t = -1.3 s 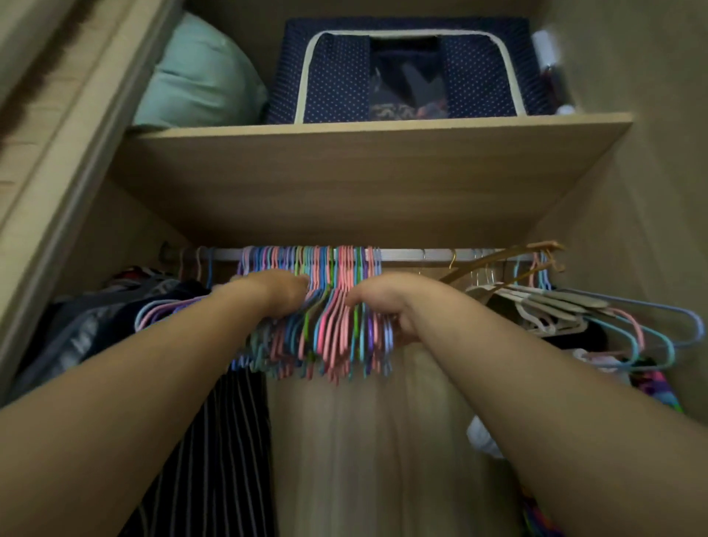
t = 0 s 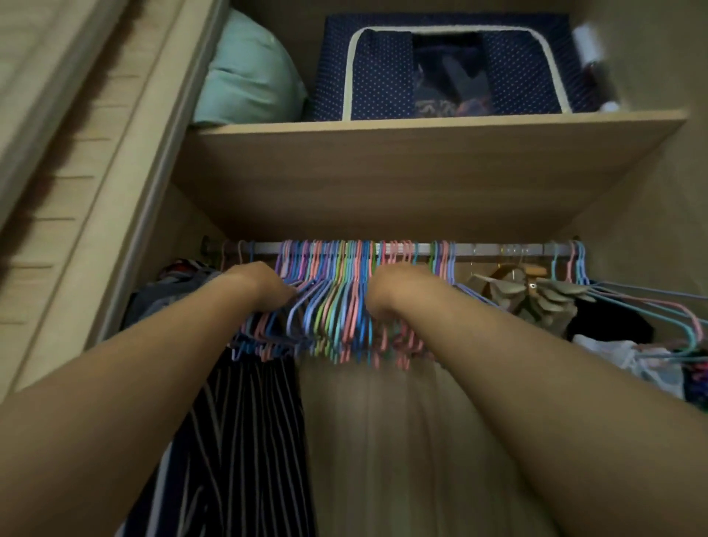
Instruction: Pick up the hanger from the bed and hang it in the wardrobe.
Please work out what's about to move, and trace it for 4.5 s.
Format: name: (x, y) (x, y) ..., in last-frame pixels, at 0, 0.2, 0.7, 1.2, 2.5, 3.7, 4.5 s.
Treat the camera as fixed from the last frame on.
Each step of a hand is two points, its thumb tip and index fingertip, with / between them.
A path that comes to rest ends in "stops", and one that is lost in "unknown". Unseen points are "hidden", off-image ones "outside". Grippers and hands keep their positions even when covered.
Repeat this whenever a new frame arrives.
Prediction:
bunch of colorful plastic hangers: (343, 304) (349, 303) (348, 301) (354, 302) (378, 285) (358, 309) (379, 308)
louvered wooden sliding door: (88, 188) (88, 188) (88, 188) (88, 188) (88, 188) (88, 188) (4, 323)
bunch of beige hangers: (537, 297) (537, 297) (537, 297) (537, 297) (527, 308) (580, 295) (589, 301)
left hand: (299, 287)/(269, 288) (300, 297)/(272, 301) (282, 276)/(278, 291) (266, 296)/(275, 298) (402, 280)/(373, 295) (418, 312)/(376, 298) (29, 467)/outside
right hand: (381, 316)/(386, 308) (395, 311)/(399, 301) (414, 282)/(429, 268) (356, 297)/(361, 298) (444, 256)/(463, 274) (580, 311)/(559, 289) (451, 411)/(446, 381)

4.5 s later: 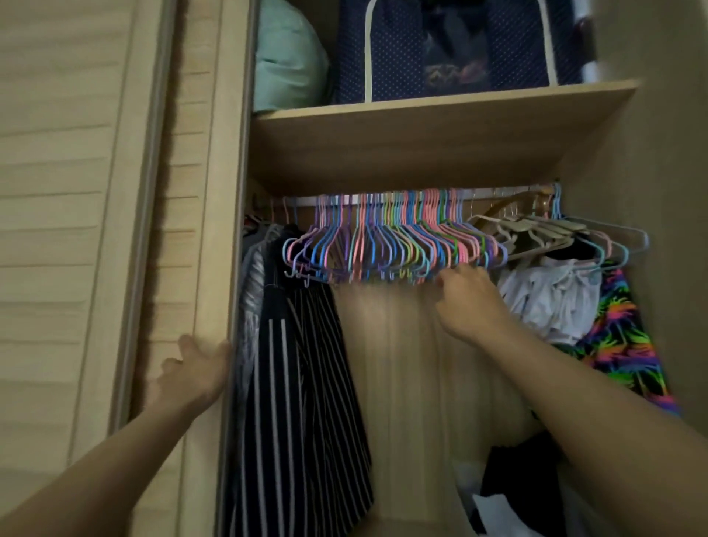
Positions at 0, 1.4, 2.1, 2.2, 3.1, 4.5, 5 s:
bunch of colorful plastic hangers: (389, 241) (389, 241) (431, 251) (431, 251) (423, 231) (418, 223) (436, 226)
louvered wooden sliding door: (194, 266) (311, 227) (392, 185) stops
beige hanger with metal hook: (492, 230) (503, 237) (499, 202) (510, 198) (547, 243) (490, 235) (494, 236)
bunch of beige hangers: (540, 235) (540, 235) (540, 235) (540, 235) (551, 234) (526, 229) (543, 228)
brown wooden hanger: (509, 205) (509, 205) (509, 205) (509, 205) (502, 217) hidden (494, 219)
left hand: (225, 337)/(181, 341) (390, 295)/(362, 295) (476, 188)/(476, 193) (482, 194)/(482, 203) (519, 243)/(509, 236) (496, 229)/(489, 232) (498, 222)/(485, 207)
right hand: (445, 301)/(443, 287) (563, 231)/(556, 237) (534, 178)/(529, 187) (551, 176)/(550, 181) (648, 199)/(636, 208) (524, 219)/(521, 214) (542, 234)/(534, 228)

